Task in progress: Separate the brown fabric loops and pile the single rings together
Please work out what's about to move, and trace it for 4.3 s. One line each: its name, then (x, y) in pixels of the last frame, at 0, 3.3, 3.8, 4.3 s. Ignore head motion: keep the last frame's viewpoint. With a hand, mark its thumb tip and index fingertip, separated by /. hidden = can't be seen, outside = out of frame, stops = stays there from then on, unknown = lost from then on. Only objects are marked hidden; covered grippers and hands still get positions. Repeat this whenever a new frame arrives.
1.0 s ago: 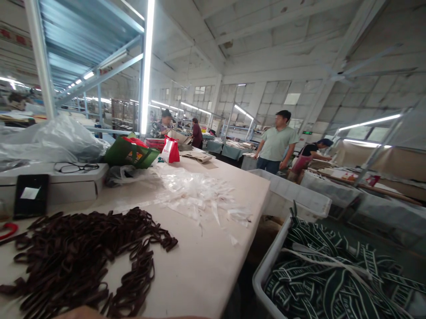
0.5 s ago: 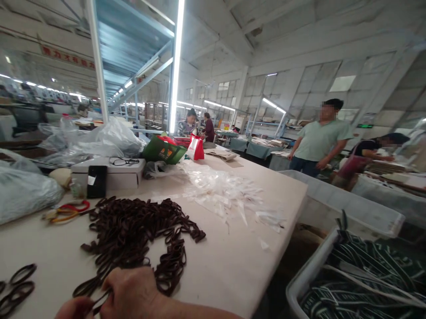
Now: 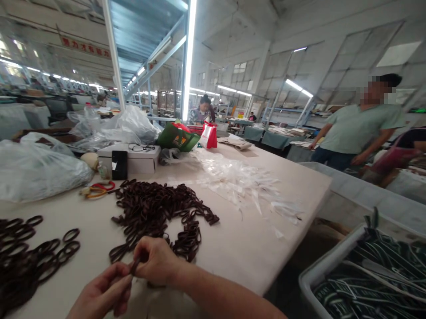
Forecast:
brown fabric loop: (134, 267) (132, 270) (121, 283) (117, 277)
right hand: (132, 270)/(134, 260) (136, 270)/(132, 263) (132, 287)/(128, 281) (140, 267)/(137, 265)

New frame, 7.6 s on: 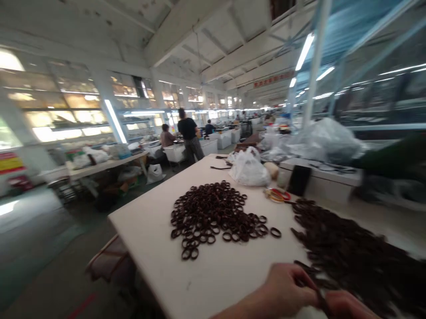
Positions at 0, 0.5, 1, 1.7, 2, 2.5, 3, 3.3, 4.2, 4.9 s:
brown fabric loop: hidden hidden (315, 291) (319, 277) (325, 297) (328, 293) (335, 309) (326, 301) (318, 286) hidden

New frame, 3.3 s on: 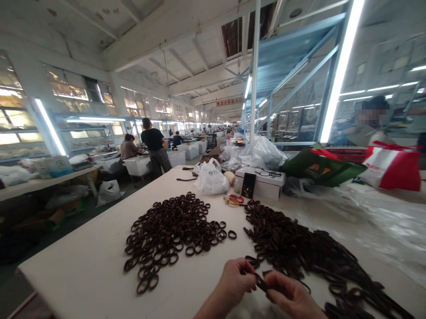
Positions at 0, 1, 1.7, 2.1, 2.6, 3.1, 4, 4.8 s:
brown fabric loop: (261, 283) (256, 272) hidden hidden hidden hidden hidden hidden
brown fabric loop: hidden hidden (256, 263) (256, 272) (259, 281) (256, 279) (264, 284) (266, 282)
left hand: (256, 279)/(255, 276) (244, 267)/(244, 267) (251, 265)/(254, 264) (257, 275)/(259, 276) (260, 282)/(260, 281) (255, 268)/(260, 272) (258, 288)/(258, 285) (257, 285)/(260, 285)
right hand: (268, 291)/(265, 293) (267, 277)/(265, 275) (280, 272)/(276, 272) (269, 283)/(262, 260) (263, 291)/(258, 267) (265, 284)/(262, 272) (269, 286)/(269, 293) (272, 287)/(269, 287)

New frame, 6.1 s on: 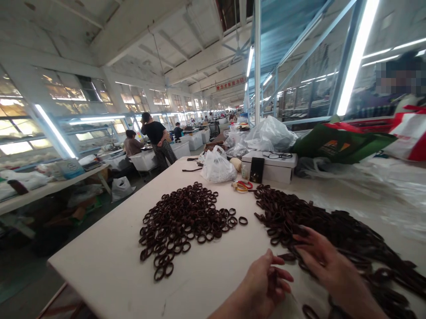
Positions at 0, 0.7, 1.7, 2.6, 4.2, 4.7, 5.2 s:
brown fabric loop: (272, 279) (220, 257) stops
brown fabric loop: (300, 231) (277, 270) (283, 265) (282, 272) (202, 219) (210, 220) hidden
left hand: (267, 246)/(281, 260) (271, 248)/(279, 252) (281, 267)/(280, 270) (278, 274)/(278, 272) (204, 220)/(201, 214) (217, 223)/(210, 212) (226, 227)/(220, 216)
right hand: (307, 249)/(306, 231) (282, 271)/(274, 266) (287, 268)/(281, 262) (289, 276)/(291, 281) unknown

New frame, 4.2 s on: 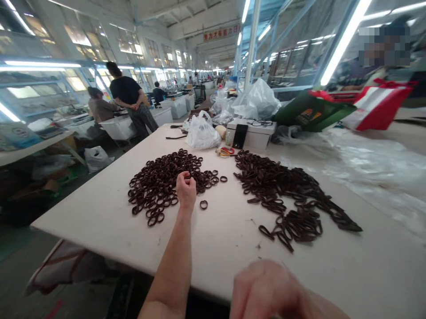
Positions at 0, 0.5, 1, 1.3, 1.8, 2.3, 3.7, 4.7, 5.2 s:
brown fabric loop: (266, 232) (266, 232) (266, 232) (266, 232) (244, 204) (245, 208) (250, 209) (245, 209) (247, 206)
left hand: (190, 178)/(187, 173) (202, 180)/(195, 172) (209, 182)/(204, 174) (229, 194)/(231, 188) (240, 202)/(241, 204) (246, 205)/(241, 208) (253, 215)/(248, 214) (243, 208)/(243, 210) (237, 207)/(240, 207)

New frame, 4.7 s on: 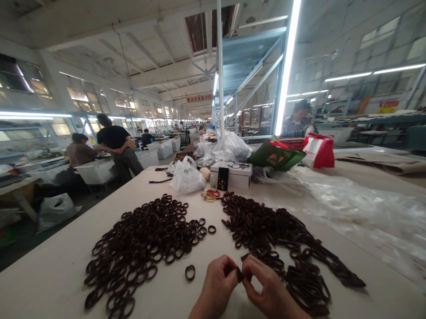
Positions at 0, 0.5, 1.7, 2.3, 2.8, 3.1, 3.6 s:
brown fabric loop: (239, 276) (241, 269) (219, 261) hidden hidden hidden hidden
brown fabric loop: hidden hidden (264, 256) (249, 267) (244, 269) (245, 274) (248, 269)
left hand: (237, 274)/(237, 276) (230, 271)/(233, 272) (223, 257)/(225, 250) (248, 284)/(247, 276) (247, 267)/(240, 277) (244, 267)/(237, 271) (247, 279)/(245, 281)
right hand: (249, 279)/(248, 283) (249, 273)/(242, 272) (272, 256)/(266, 258) (250, 261)/(243, 261) (249, 274)/(238, 257) (249, 270)/(239, 261) (250, 264)/(244, 261)

